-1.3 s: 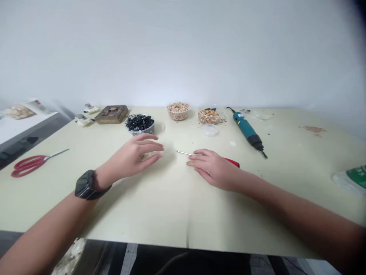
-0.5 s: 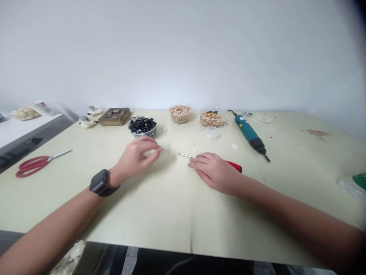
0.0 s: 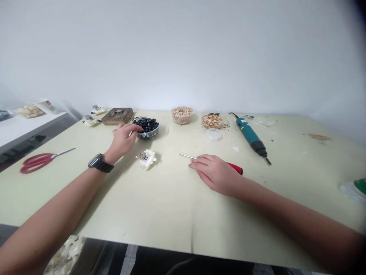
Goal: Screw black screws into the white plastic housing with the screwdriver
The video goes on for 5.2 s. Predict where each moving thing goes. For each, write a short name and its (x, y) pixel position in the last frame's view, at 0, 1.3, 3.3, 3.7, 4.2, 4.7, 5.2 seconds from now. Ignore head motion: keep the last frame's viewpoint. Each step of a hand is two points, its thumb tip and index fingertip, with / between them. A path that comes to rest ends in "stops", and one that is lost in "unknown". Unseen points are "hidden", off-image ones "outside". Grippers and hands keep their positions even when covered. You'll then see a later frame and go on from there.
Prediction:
red-handled screwdriver: (212, 163) (212, 163) (212, 163) (212, 163) (212, 163) (211, 153) (210, 155)
small silver screw: hidden hidden (134, 118) (133, 119) hidden hidden (177, 139)
left hand: (136, 130)/(143, 132) (139, 130)/(147, 134) (142, 116)/(142, 118) (143, 118)/(140, 117) (160, 124)/(161, 123) (174, 138)/(174, 132) (178, 140)/(176, 132)
right hand: (199, 170)/(190, 167) (199, 171)/(189, 167) (199, 171)/(189, 167) (199, 171)/(189, 167) (211, 166)/(208, 160) (218, 161)/(218, 158) (215, 164)/(216, 159)

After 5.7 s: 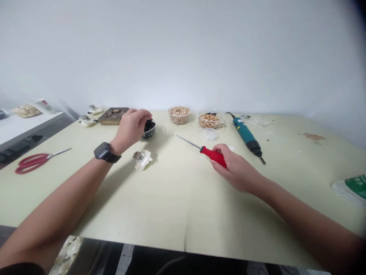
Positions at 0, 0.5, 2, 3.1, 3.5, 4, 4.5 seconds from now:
red-handled screwdriver: (206, 152) (208, 147) (208, 146) (213, 156) stops
small black plastic piece: hidden hidden (166, 134) (175, 149) stops
small silver screw: (174, 135) (178, 126) (176, 127) (179, 143) (178, 145) stops
right hand: (212, 160)/(213, 156) (214, 156)/(216, 149) (215, 157)/(215, 148) (220, 163)/(222, 157) (220, 164)/(222, 159) stops

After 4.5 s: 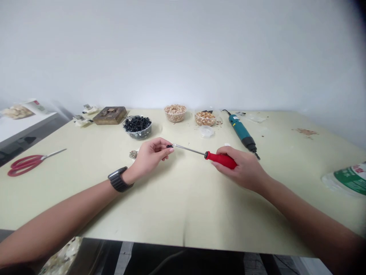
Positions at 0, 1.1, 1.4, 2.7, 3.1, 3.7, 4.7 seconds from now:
small silver screw: (174, 145) (174, 147) (174, 148) (176, 150) (176, 150) (176, 153) hidden
left hand: (177, 150)/(172, 147) (175, 149)/(171, 148) (174, 150)/(171, 149) (177, 153)/(174, 152) (178, 154)/(175, 153) (178, 154)/(176, 153) (189, 159)/(186, 161)
right hand: (214, 162)/(216, 157) (214, 164)/(217, 160) (214, 164)/(217, 160) (218, 163)/(220, 156) (218, 163)/(220, 156) (217, 165)/(219, 159) (198, 164)/(196, 158)

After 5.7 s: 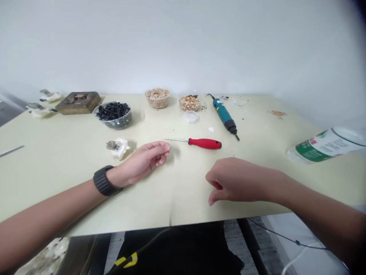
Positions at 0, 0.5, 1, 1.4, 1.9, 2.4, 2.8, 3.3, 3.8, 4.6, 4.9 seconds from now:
small black plastic piece: hidden hidden hidden hidden hidden hidden (172, 158) (172, 161) (171, 161) (163, 142) (161, 140)
small silver screw: hidden hidden hidden hidden hidden hidden hidden hidden (176, 161) (174, 142) (175, 139)
left hand: (171, 147)/(168, 152) (170, 145)/(166, 150) (169, 144)/(166, 149) (170, 147)/(168, 151) (174, 155)/(173, 158) (175, 157)/(175, 158) (175, 159)/(175, 159) (176, 161)/(175, 162) (176, 163)/(176, 163) (172, 144)/(164, 142) (168, 139)/(162, 139)
right hand: (212, 201)/(229, 190) (273, 213)/(278, 210) (257, 159)/(251, 151) (175, 154)/(173, 150) (176, 158)/(173, 156) (178, 159)/(175, 159) (181, 161)/(175, 160) (181, 162)/(179, 164) (179, 163)/(175, 163) (174, 146)/(176, 144) (174, 141)/(180, 142)

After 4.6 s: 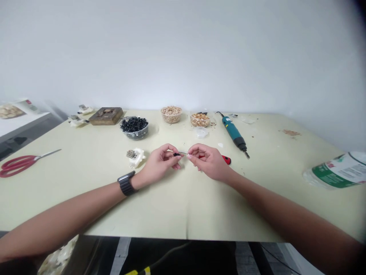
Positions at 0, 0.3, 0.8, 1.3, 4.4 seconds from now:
left hand: (185, 156)/(177, 154) (181, 151)/(175, 151) (179, 155)/(174, 155) (179, 156)/(174, 155) (159, 128)/(158, 142)
right hand: (186, 158)/(188, 156) (186, 154)/(191, 155) (187, 160)/(192, 162) (187, 160)/(193, 162) unknown

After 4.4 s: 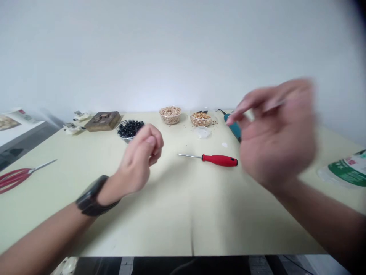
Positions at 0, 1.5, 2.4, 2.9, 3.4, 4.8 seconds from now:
left hand: (157, 134)/(157, 149) (184, 165)/(182, 162) (183, 160)/(178, 157) (183, 160)/(179, 157) (183, 160)/(179, 158) (185, 165)/(182, 161)

